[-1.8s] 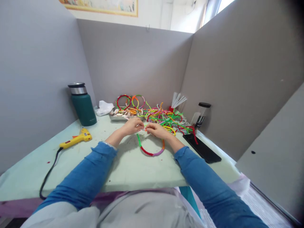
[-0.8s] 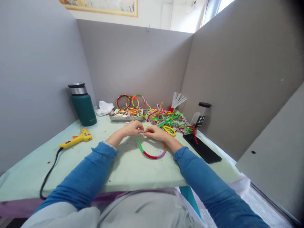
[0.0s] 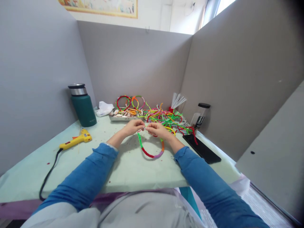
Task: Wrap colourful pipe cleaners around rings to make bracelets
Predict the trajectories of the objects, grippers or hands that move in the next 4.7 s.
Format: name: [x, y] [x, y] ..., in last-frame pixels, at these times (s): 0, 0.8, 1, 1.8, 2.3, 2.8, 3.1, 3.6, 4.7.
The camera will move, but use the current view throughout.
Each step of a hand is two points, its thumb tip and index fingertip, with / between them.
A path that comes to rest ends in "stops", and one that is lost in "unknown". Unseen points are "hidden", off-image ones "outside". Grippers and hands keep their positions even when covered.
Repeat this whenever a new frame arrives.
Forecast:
multicoloured wrapped ring: [154, 157] [150, 153] [150, 153] [150, 153] [152, 156] stops
pale pink pipe cleaner: [144, 127] [144, 131] [131, 138] [143, 133] [143, 132] [144, 126] [139, 127] [140, 128] [134, 140]
left hand: [146, 127]/[145, 128] [147, 131]/[147, 130] [145, 133]/[144, 132] [145, 132]/[142, 134] [145, 129]/[145, 130] [145, 127]/[146, 125] [146, 129]/[146, 127] [145, 129]/[146, 129] [147, 134]/[142, 138]

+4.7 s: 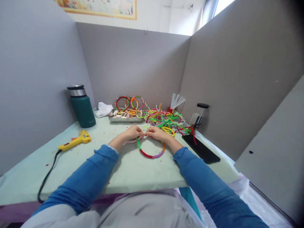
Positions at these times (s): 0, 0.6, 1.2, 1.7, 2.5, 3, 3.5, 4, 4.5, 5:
multicoloured wrapped ring: [152, 157] [153, 157] [151, 155] [149, 155] [149, 155] [151, 155] [154, 156] [155, 156] [159, 158] [162, 159]
pale pink pipe cleaner: [134, 141] [134, 141] [136, 138] [142, 135] [143, 134] [144, 134] [145, 134] [145, 135] [144, 136] [144, 138]

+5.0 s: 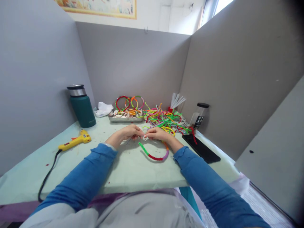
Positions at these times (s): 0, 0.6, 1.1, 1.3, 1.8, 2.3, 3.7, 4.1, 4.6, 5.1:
multicoloured wrapped ring: [162, 159] [154, 155] [151, 154] [151, 154] [152, 153] [152, 153] [146, 154] [146, 153] [147, 152] [149, 152]
pale pink pipe cleaner: [144, 137] [134, 136] [133, 138] [132, 140] [133, 142] [136, 142] [130, 145] [131, 145] [131, 145] [143, 133]
left hand: [146, 135]/[143, 137] [145, 128]/[146, 127] [146, 129]/[146, 129] [146, 128]/[145, 130] [147, 129]/[144, 133] [146, 130]/[144, 134] [140, 134]/[140, 134] [141, 134]/[141, 134] [141, 131]/[140, 132] [142, 131]/[142, 132]
right hand: [146, 136]/[145, 139] [147, 129]/[148, 132] [147, 129]/[148, 131] [146, 129]/[147, 132] [145, 129]/[147, 132] [145, 130]/[143, 131] [144, 131]/[142, 133] [145, 132]/[142, 134] [146, 131]/[143, 131] [148, 130]/[144, 131]

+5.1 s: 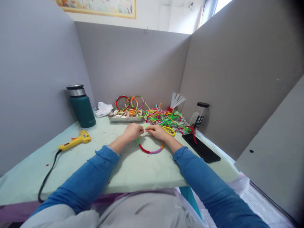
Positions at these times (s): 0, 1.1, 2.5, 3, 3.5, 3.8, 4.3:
multicoloured wrapped ring: [150, 153] [152, 156] [161, 157] [156, 155] [151, 154] stops
pale pink pipe cleaner: [143, 133] [143, 133] [132, 136] [133, 136] [132, 137] stops

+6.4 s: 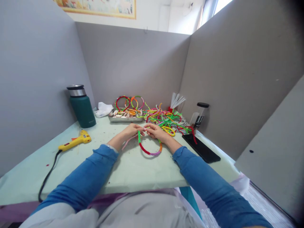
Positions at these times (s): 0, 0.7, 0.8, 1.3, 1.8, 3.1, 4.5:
pale pink pipe cleaner: [131, 138] [130, 138] [130, 138] [131, 139] [131, 141] [127, 140] [143, 131]

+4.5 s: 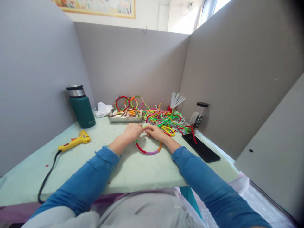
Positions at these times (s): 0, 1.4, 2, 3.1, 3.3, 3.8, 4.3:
multicoloured wrapped ring: [146, 153] [151, 156] [149, 156] [154, 158] [150, 156] [150, 156] [148, 155]
pale pink pipe cleaner: [143, 131] [143, 131] [143, 132] [142, 134] [142, 132] [134, 137] [142, 133]

